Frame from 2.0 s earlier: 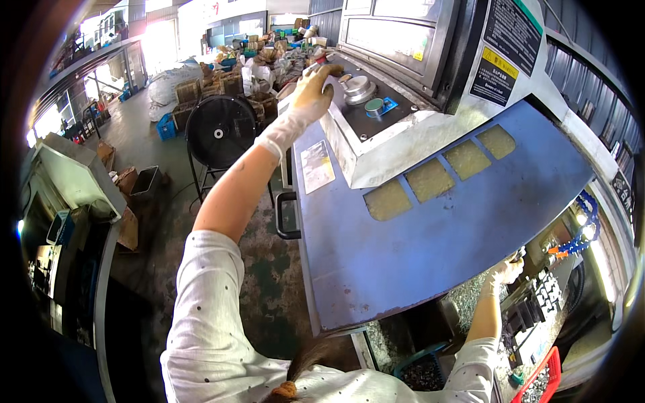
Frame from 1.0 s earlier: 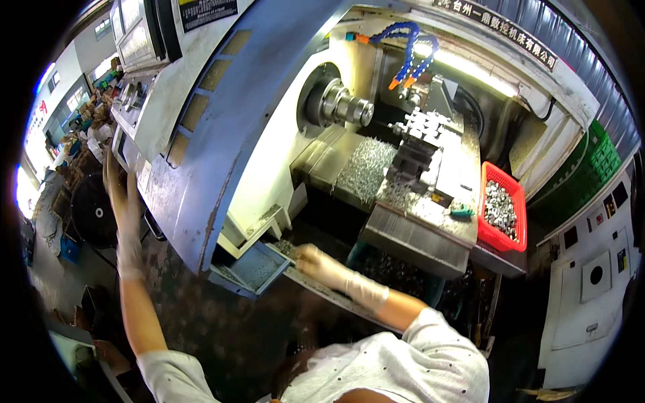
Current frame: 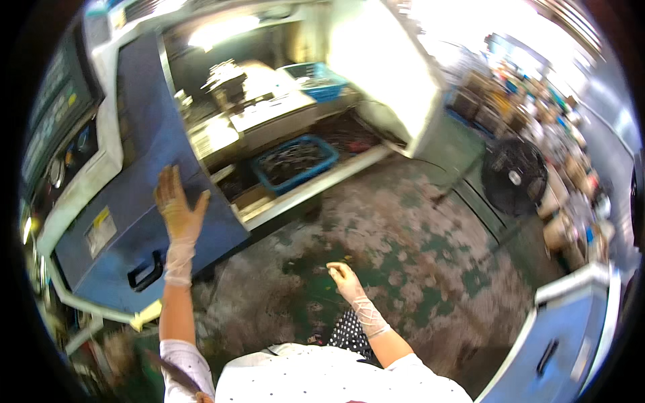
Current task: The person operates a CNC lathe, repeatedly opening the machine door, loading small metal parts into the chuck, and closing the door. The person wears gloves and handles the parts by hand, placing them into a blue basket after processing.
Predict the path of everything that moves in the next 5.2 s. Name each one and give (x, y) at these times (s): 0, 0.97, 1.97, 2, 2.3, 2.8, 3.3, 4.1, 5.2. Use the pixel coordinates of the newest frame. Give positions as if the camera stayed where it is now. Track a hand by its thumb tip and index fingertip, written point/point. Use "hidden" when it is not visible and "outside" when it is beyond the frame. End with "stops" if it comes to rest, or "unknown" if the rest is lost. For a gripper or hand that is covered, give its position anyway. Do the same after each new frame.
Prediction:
L-shaped hex key: hidden (263, 112) hidden hidden hidden hidden hidden (192, 115) (194, 116)
left hand: (201, 192)/(175, 166) (199, 224)/(172, 223) (205, 225)/(177, 223) (206, 225)/(177, 223) (207, 229)/(178, 230) (208, 225)/(179, 227) (231, 160)/(214, 151) (179, 99)/(174, 98) (180, 102)/(178, 104)
right hand: (332, 269)/(330, 265) (207, 139)/(203, 133) (192, 110)/(191, 113) (191, 110)/(190, 113) (190, 111)/(189, 113) (196, 126)/(193, 128) (184, 122)/(184, 123) (186, 133)/(191, 133) (192, 141)/(196, 140)

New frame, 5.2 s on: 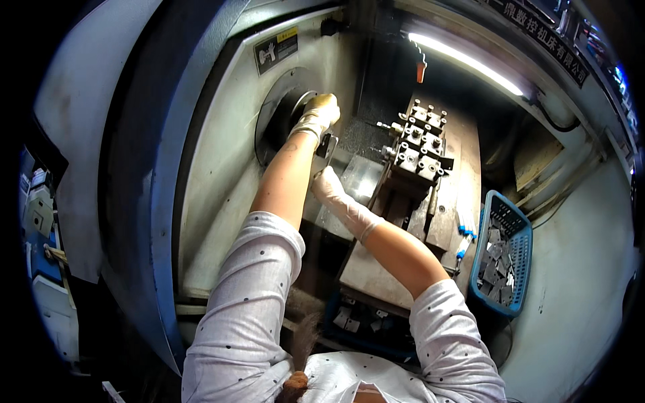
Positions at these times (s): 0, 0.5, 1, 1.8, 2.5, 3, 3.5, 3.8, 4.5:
L-shaped hex key: (331, 153) (333, 145) (333, 134) (328, 167) stops
small square metal plate: (324, 144) (324, 144) (324, 144) (324, 144) (324, 142) (322, 143) (324, 141) (320, 142) (376, 231)
round steel lathe chuck: (316, 119) (309, 120) (308, 123) (309, 130) (307, 126) stops
left hand: (334, 110)/(331, 110) (330, 109)/(326, 106) (323, 114)/(325, 107) (288, 157)/(288, 150) (314, 162)/(295, 135) (317, 166)/(296, 141) (310, 161)/(297, 143) (315, 151)/(303, 138) (317, 118)/(310, 115)
right hand: (309, 177)/(316, 177) (338, 144)/(334, 147) (342, 90)/(344, 89) (329, 136)/(328, 131) (312, 150)/(325, 129) (312, 148)/(325, 131) (312, 144)/(326, 134) (316, 124)/(321, 137) (387, 236)/(378, 231)

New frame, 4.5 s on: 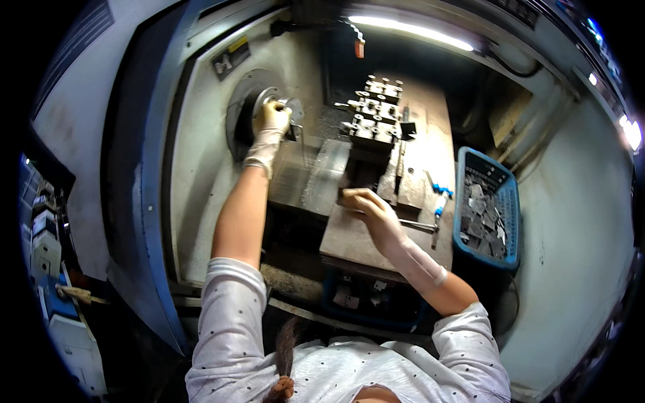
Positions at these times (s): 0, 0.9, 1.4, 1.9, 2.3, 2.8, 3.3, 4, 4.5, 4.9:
red air blow gun: hidden hidden hidden hidden (400, 316) (293, 153) (296, 148) (425, 325) hidden hidden
left hand: (289, 109)/(282, 108) (365, 279)/(365, 262) (261, 371)/(259, 366) (234, 347)/(236, 346) (253, 347)/(256, 346) (244, 366)/(248, 364) (246, 366)/(249, 363) (271, 344)/(272, 347) (284, 352)/(283, 351) (322, 328)/(327, 327)
right hand: (359, 199)/(350, 196) (445, 305)/(456, 297) (456, 306)/(463, 299) (460, 306)/(467, 295) (408, 337)/(401, 323) (280, 157)/(275, 159) (281, 150)/(280, 151) (419, 331)/(428, 321) (385, 305)/(382, 297) (377, 307)/(375, 305)

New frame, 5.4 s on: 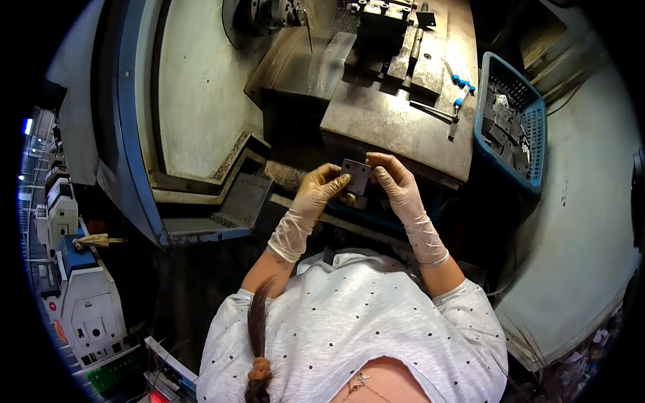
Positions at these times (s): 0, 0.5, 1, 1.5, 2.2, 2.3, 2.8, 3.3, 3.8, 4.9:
L-shaped hex key: (308, 33) (308, 33) (308, 33) (308, 33) (308, 33) (315, 25) (311, 36) (326, 7) (314, 29) (313, 35)
small square metal plate: (355, 176) (301, 18) (296, 18) (296, 18) (305, 22) (306, 21) (309, 23) (309, 24) (309, 26) hidden
round steel lathe chuck: (274, 10) (274, 10) (279, 7) (279, 6) (285, 3) stops
left hand: (347, 177)/(347, 174) (305, 17)/(302, 11) (286, 0)/outside outside (297, 14)/outside (298, 13)/outside (299, 14)/outside (300, 16)/outside (302, 12)/outside outside
right hand: (377, 169)/(370, 159) (393, 170)/(383, 167) (430, 203)/(423, 200) (417, 209)/(410, 206) (310, 34)/(309, 27) (315, 36)/(321, 30) (318, 29)/(311, 26) (319, 19)/(319, 8) (310, 37)/(310, 44) (301, 50)/(300, 65)

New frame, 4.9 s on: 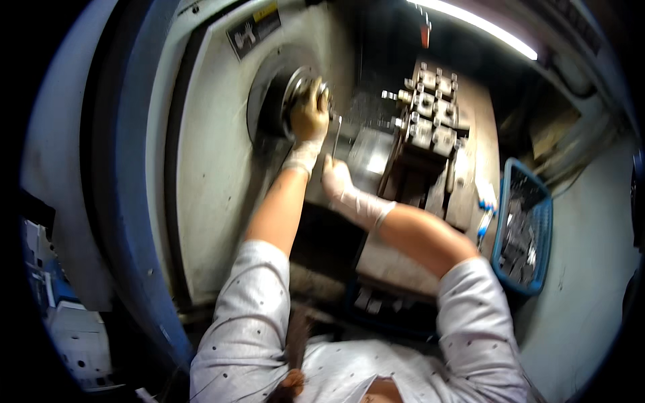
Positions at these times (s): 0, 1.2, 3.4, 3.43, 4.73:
left hand: (324, 94)/(319, 82) (329, 79)/(321, 74) unknown
right hand: (324, 156)/(320, 171) (313, 146)/(308, 158) outside outside unknown

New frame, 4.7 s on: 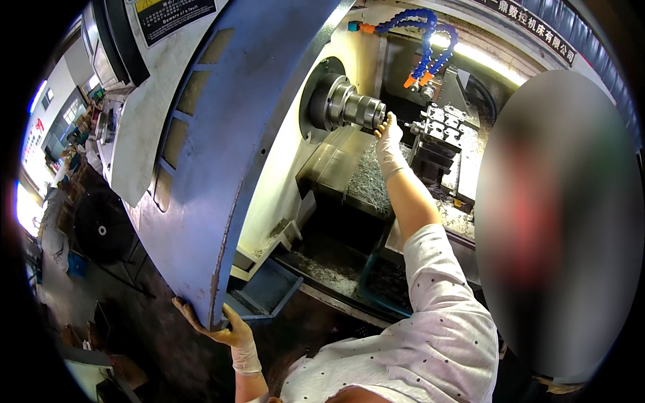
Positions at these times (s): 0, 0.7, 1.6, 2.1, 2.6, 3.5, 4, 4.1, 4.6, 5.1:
dark green air blow gun: hidden hidden (474, 307) (429, 203) (385, 145) (496, 311) hidden hidden hidden hidden
small round metal part: (383, 120) (402, 149) hidden hidden hidden hidden hidden hidden hidden hidden
left hand: (212, 307)/(181, 306) (210, 304)/(175, 302) (212, 297)/(174, 290) (220, 299)/(181, 292) (221, 299)/(183, 294) (211, 293)/(171, 295) (209, 295)/(171, 288) (212, 296)/(173, 287) (212, 305)/(174, 297) (213, 305)/(174, 302)
right hand: (388, 111)/(384, 119) (422, 141)/(417, 143) (476, 318)/(485, 311) (448, 202)/(426, 197) (391, 136)/(373, 144) (499, 297)/(500, 294) (399, 285)/(400, 279) (389, 277)/(390, 272) (393, 281)/(392, 274) (389, 292)/(386, 290)

